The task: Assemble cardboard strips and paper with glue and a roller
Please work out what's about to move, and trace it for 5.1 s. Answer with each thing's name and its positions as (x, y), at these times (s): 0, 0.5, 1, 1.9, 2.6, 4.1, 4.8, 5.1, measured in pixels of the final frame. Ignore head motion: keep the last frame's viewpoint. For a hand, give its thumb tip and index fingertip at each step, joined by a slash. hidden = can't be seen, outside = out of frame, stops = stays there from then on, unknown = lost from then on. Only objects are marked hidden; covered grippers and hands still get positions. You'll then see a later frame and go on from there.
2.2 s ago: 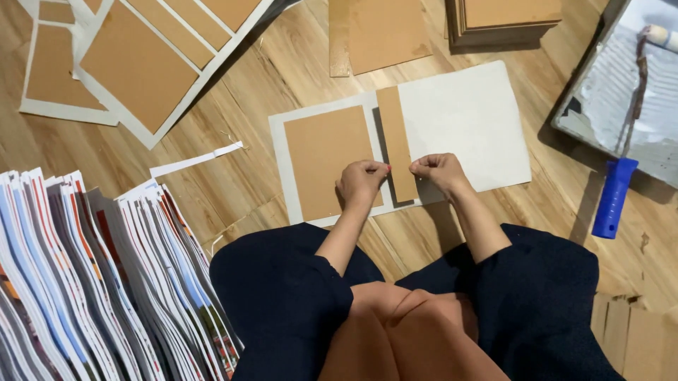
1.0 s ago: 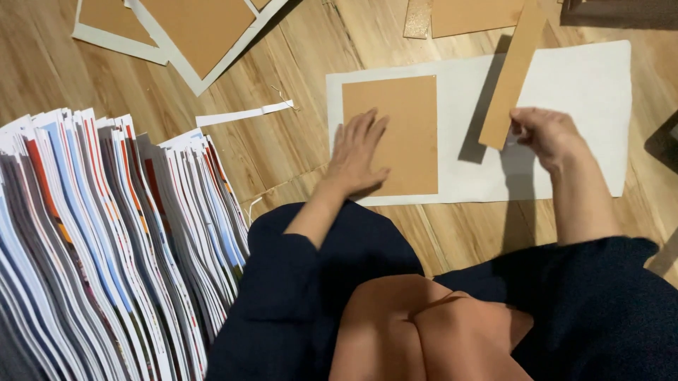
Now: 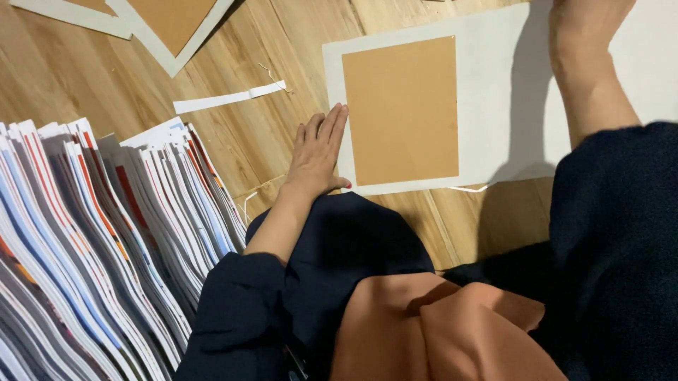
white paper sheet with glued cardboard panel: (503, 97) (500, 95) (499, 96) (497, 97) (498, 97) (499, 99) (485, 114) (472, 113)

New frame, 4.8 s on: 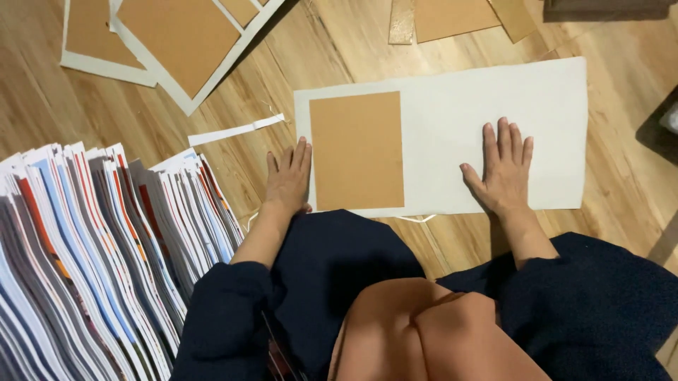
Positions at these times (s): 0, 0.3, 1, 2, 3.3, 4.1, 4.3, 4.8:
narrow brown cardboard strip: (513, 15) (513, 15) outside (399, 154) (398, 162) (401, 171) (403, 171) (407, 169)
left hand: (306, 211)/(308, 146) (311, 199)/(319, 152) (328, 174)/(314, 152) (406, 201)/(399, 153) (402, 198)/(401, 156) (401, 201)/(400, 154) (401, 197)/(400, 155) (400, 195)/(399, 154)
right hand: (463, 164)/(486, 126) (476, 132)/(497, 108) (524, 27)/(523, 28) (427, 183)/(427, 183) (427, 189)/(430, 178) (425, 191)/(425, 146) stops

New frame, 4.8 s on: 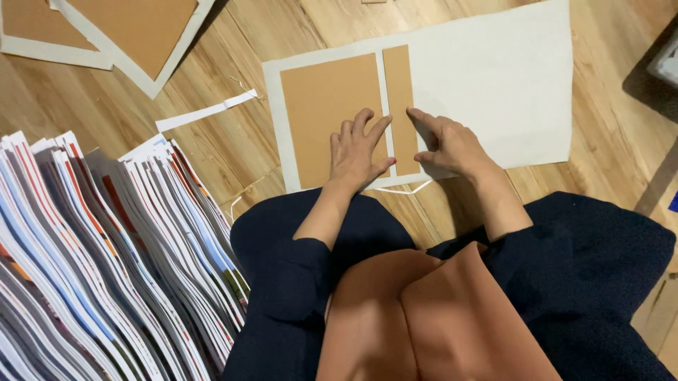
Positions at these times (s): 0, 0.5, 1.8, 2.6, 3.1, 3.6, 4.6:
left hand: (393, 162)/(389, 119) (395, 167)/(389, 119) (392, 168)/(387, 119) (391, 149)/(387, 117) (389, 143)/(382, 80) stops

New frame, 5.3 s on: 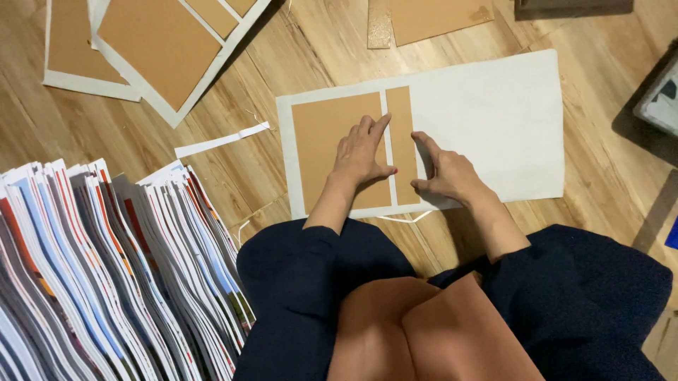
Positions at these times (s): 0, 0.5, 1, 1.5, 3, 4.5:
narrow brown cardboard strip: (379, 22) outside outside (429, 140) (419, 139) (416, 140)
left hand: (395, 173)/(387, 119) (390, 178)/(386, 135) (389, 175)/(383, 133) (392, 171)/(387, 129) (413, 186)/(408, 140) (414, 187)/(407, 140)
right hand: (416, 187)/(418, 136) (362, 50)/(399, 33) (426, 49)/(427, 50) (447, 185)/(449, 182) (435, 186)/(438, 180) (435, 188)/(436, 180)

